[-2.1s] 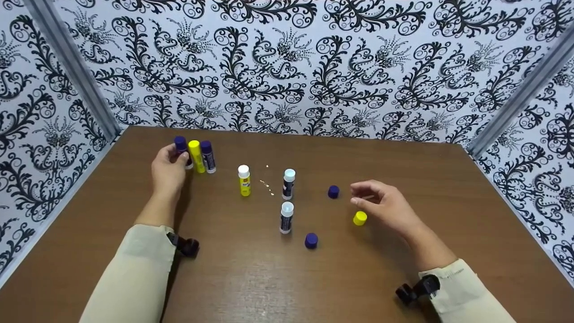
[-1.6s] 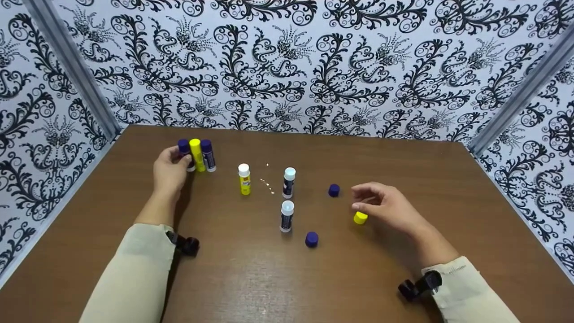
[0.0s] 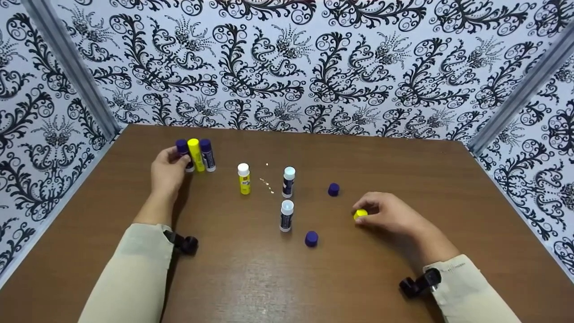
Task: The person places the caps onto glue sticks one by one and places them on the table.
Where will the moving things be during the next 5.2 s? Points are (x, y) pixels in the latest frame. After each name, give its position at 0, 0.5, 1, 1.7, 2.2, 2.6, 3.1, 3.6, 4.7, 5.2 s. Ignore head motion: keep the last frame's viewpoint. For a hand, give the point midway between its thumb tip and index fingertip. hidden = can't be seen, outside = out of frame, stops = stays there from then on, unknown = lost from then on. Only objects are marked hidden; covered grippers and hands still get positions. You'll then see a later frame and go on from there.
left hand: (184, 153) (179, 151) (177, 141) (220, 142) (242, 157) (245, 166) (248, 175) (248, 180) (252, 179) (254, 176)

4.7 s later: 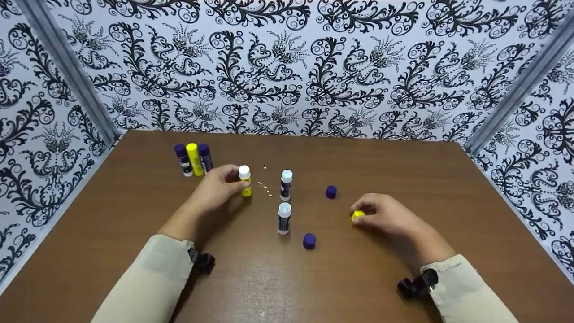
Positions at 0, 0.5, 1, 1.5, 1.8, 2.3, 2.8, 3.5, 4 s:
yellow glue stick: (246, 181) (248, 179) (248, 177) (250, 174) (251, 173) (254, 173) (258, 173) (264, 174) (269, 177)
yellow cap: (358, 215) (357, 214) (357, 210) (355, 206) (353, 204) (352, 202) (350, 202) stops
left hand: (250, 182) (251, 179) (253, 176) (255, 172) (255, 171) (258, 168) (264, 168) (270, 172) (276, 174)
right hand: (353, 220) (354, 218) (353, 212) (351, 207) (351, 205) (349, 204) stops

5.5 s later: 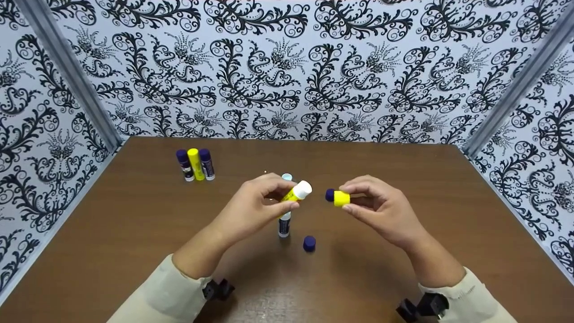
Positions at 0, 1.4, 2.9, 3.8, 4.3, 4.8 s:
yellow glue stick: (292, 196) (304, 215) (304, 217) (308, 219) (308, 218) (310, 211)
yellow cap: (342, 198) (332, 209) (328, 215) (327, 217) (328, 216) (330, 211)
left hand: (302, 203) (315, 220) (314, 224) (319, 225) (319, 224) (320, 216)
right hand: (344, 204) (334, 216) (329, 221) (330, 222) (331, 221) (334, 217)

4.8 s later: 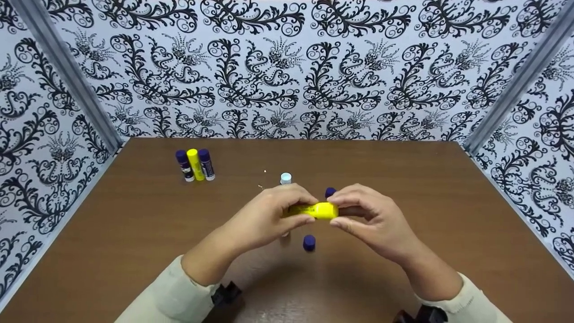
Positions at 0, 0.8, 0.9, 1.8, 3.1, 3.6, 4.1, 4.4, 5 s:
yellow glue stick: (309, 211) (267, 148) (258, 141) (199, 133) (169, 141) (167, 146) (165, 154) (167, 159) (174, 164)
yellow cap: (328, 211) (279, 138) (268, 131) (199, 116) (163, 126) (163, 133) (158, 141) (160, 147) (169, 153)
left hand: (318, 216) (274, 150) (265, 145) (202, 128) (168, 137) (166, 141) (164, 150) (165, 155) (172, 161)
right hand: (332, 217) (332, 211) (331, 212) (318, 224) (307, 238) (306, 239) (306, 243) stops

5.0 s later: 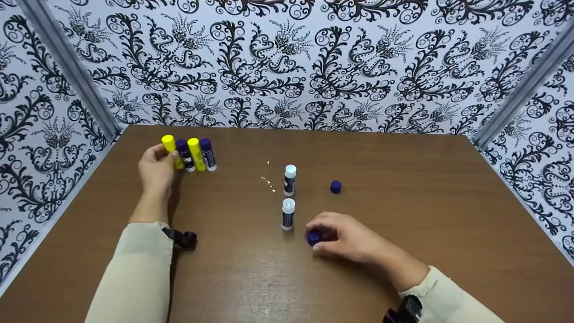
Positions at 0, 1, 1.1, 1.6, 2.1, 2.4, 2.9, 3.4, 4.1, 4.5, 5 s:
purple cap: (313, 237) (314, 237) (314, 238) (314, 238) (314, 239) (315, 237) (316, 234) (318, 230) (322, 218) stops
left hand: (172, 150) (174, 153) (174, 152) (173, 150) (169, 144) (170, 136) (184, 125) (228, 135) (258, 161) (270, 175) (281, 188)
right hand: (310, 242) (310, 242) (310, 242) (311, 241) (312, 239) (314, 237) (315, 235) (319, 232) (324, 220) stops

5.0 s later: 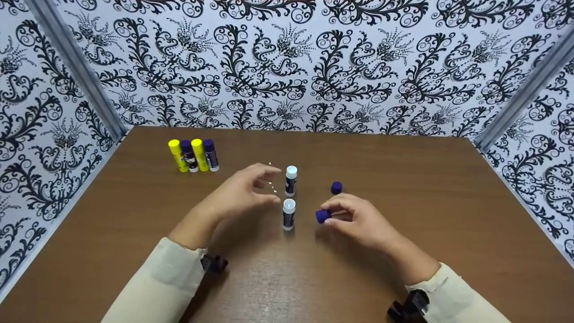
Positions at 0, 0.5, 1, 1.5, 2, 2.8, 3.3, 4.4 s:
purple cap: (323, 215) (323, 216) (323, 216) (323, 216) (323, 217) (323, 216) (323, 215) (327, 203)
left hand: (282, 188) (292, 200) (298, 207) (296, 217) (294, 219) (294, 216) (296, 215) (302, 213)
right hand: (324, 219) (324, 219) (323, 219) (324, 219) (323, 219) (324, 220) (324, 218) (329, 206)

